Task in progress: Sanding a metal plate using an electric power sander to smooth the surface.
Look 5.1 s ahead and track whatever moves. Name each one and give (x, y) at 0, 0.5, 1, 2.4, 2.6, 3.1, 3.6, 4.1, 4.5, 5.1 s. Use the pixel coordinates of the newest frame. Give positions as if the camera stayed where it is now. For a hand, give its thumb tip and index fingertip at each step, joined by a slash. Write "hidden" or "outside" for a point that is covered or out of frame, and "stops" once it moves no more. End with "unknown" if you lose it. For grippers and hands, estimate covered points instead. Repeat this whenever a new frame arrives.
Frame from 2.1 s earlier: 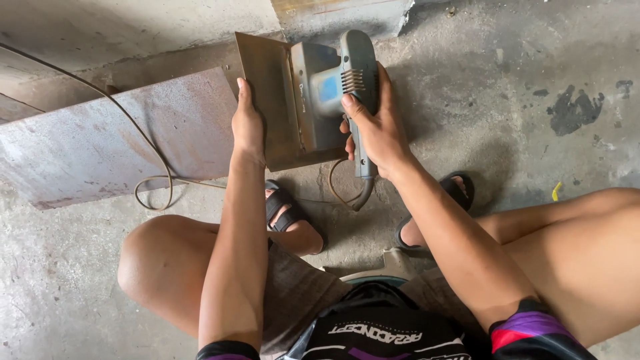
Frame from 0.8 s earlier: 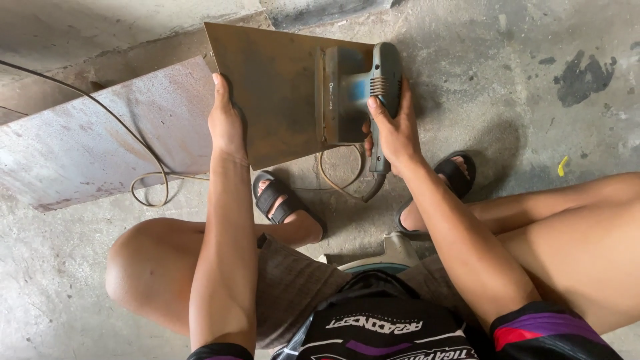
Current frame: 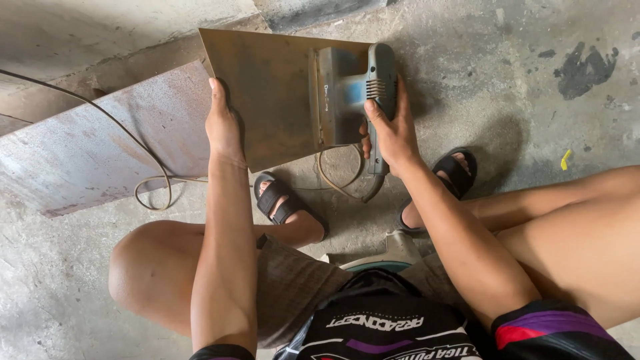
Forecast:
gray electric power sander: (360, 96) (355, 96) (353, 96) (337, 88) (363, 89) (328, 76) (323, 82) (353, 84) (333, 83) (322, 79)
left hand: (223, 77)/(227, 74) (214, 76)/(222, 74) (212, 76)/(221, 76) (212, 79)/(224, 88) (211, 78)/(231, 89) (213, 78)/(229, 89) (200, 75)/(231, 58) (199, 77)/(237, 50) (193, 81)/(236, 51) (191, 85)/(232, 55)
right hand: (369, 99)/(394, 75) (365, 101)/(392, 71) (364, 102)/(391, 72) (349, 98)/(372, 58) (374, 91)/(394, 62) (341, 83)/(363, 41) (335, 90)/(361, 43) (362, 80)/(386, 53) (343, 82)/(365, 46) (335, 81)/(354, 41)

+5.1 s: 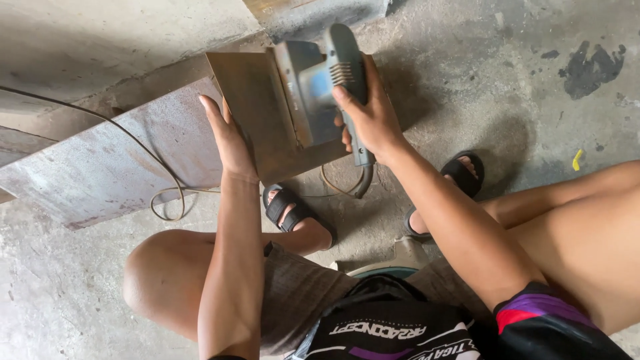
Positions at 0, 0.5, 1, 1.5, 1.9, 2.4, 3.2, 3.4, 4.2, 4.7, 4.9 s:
gray electric power sander: (324, 89) (320, 93) (332, 92) (355, 99) (367, 99) (330, 102) (347, 106) (346, 103) (327, 107) (364, 98) (322, 103)
left hand: (199, 100)/(238, 71) (189, 101)/(239, 71) (195, 96)/(238, 65) (198, 87)/(240, 58) (198, 89)/(239, 61) (196, 96)/(240, 62) (193, 104)/(235, 71) (196, 90)/(233, 67) (196, 104)/(235, 74) stops
right hand: (336, 91)/(354, 52) (334, 99)/(361, 54) (344, 100)/(378, 67) (365, 108)/(401, 80) (379, 106)/(409, 81) (344, 112)/(371, 66) (358, 104)/(374, 71) (358, 99)/(381, 70) (341, 115)/(357, 67) (374, 97)/(389, 66) (339, 105)/(350, 60)

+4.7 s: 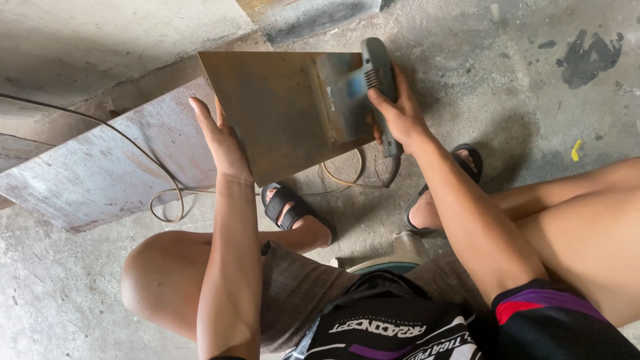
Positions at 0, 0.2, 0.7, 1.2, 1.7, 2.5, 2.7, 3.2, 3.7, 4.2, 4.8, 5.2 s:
gray electric power sander: (360, 93) (318, 100) (360, 91) (363, 98) (336, 98) (353, 99) (360, 98) (365, 102) (353, 107) (338, 98) (334, 98) (373, 99)
left hand: (190, 101)/(230, 70) (188, 101)/(227, 67) (191, 98)/(229, 66) (185, 93)/(220, 69) (189, 108)/(228, 77) (187, 102)/(220, 78) (191, 98)/(224, 75) (188, 100)/(221, 77) (187, 102)/(221, 79) (185, 105)/(225, 73) (189, 86)/(217, 71) (192, 91)/(211, 76)
right hand: (370, 91)/(385, 60) (334, 100)/(345, 54) (370, 88)/(387, 57) (375, 90)/(390, 69) (347, 94)/(358, 60) (357, 100)/(379, 73) (365, 92)/(386, 71) (370, 95)/(391, 76) (359, 106)/(378, 78) (350, 101)/(364, 67) (340, 94)/(359, 70) (373, 99)/(398, 78)

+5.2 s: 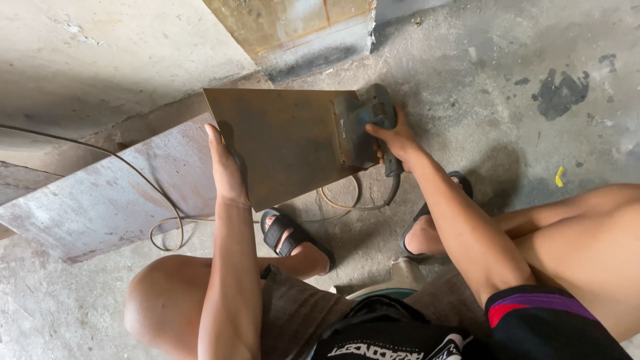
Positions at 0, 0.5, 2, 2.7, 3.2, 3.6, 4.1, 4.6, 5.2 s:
gray electric power sander: (366, 126) (308, 121) (283, 102) (296, 110) (301, 106) (301, 110) (299, 105) (302, 110) (295, 106)
dark rusty metal plate: (286, 142) (268, 143) (248, 144) (260, 144) (266, 142) (264, 143) (262, 145) stops
left hand: (206, 117)/(221, 105) (186, 128)/(221, 104) (185, 119)/(222, 120) (201, 124)/(219, 118) (209, 123)/(222, 112) (211, 123)/(221, 110) (210, 123)/(220, 115) stops
right hand: (366, 126)/(389, 108) (309, 130)/(329, 93) (284, 107)/(308, 77) (296, 114)/(317, 86) (301, 112)/(322, 82) (302, 111)/(321, 81) (300, 106)/(319, 76) (304, 113)/(323, 81) (299, 104)/(316, 75)

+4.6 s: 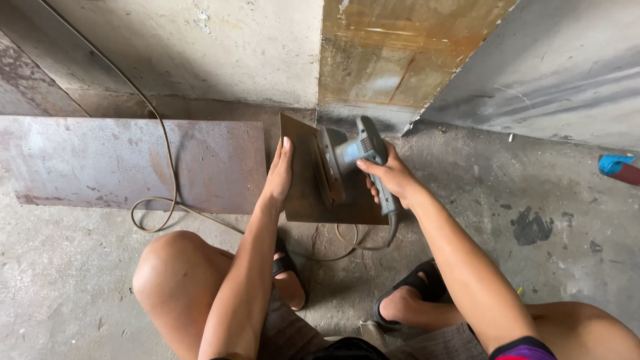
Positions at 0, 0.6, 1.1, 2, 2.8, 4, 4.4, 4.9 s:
gray electric power sander: (354, 158) (349, 153) (342, 138) (350, 160) (342, 168) (341, 135) (337, 149) (337, 148)
dark rusty metal plate: (311, 174) (309, 175) (307, 186) (310, 169) (305, 164) (312, 181) (301, 173) (298, 171)
left hand: (288, 140)/(285, 137) (286, 139)/(282, 137) (285, 136)/(285, 138) (268, 133)/(296, 123) (263, 129)/(291, 122) (262, 132)/(290, 130) (263, 124)/(298, 120) (259, 123)/(298, 117)
right hand: (359, 160)/(376, 144) (357, 153)/(372, 137) (347, 141)/(364, 133) (354, 161)/(373, 153) (350, 167)/(365, 160) (356, 124)/(363, 130) (351, 141)/(362, 145) (349, 141)/(363, 142)

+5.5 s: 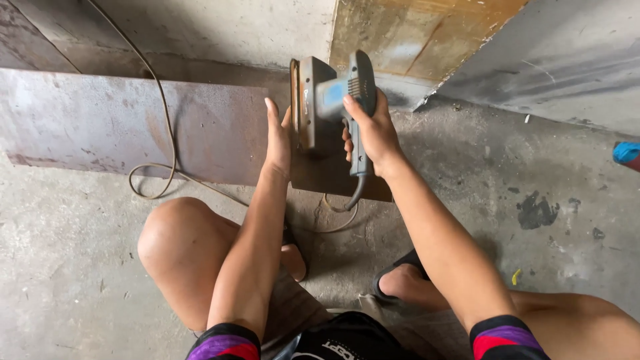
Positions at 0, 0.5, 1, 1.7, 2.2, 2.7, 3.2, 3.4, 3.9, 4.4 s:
gray electric power sander: (335, 102) (375, 141) (400, 158) (350, 149) (382, 157) (404, 158) (347, 147) (352, 151) (397, 155) (395, 160)
dark rusty metal plate: (314, 163) (330, 142) (336, 147) (320, 150) (328, 149) (343, 150) (320, 152) (323, 152) (338, 148) (337, 149)
left hand: (263, 108)/(293, 105) (282, 97)/(306, 96) (303, 127)/(294, 107) (280, 127)/(272, 115) (288, 125)/(280, 110) (304, 121)/(297, 107) (289, 126)/(277, 116) (287, 127)/(276, 115) (299, 123)/(285, 107) (303, 121)/(290, 106)
right hand: (347, 95)/(366, 90) (377, 140)/(396, 134) (398, 160)/(418, 155) (354, 167)/(376, 136) (384, 162)/(405, 152) (404, 161)/(421, 157) (348, 160)/(372, 135) (359, 151)/(372, 144) (404, 153)/(418, 150) (394, 162)/(418, 151)

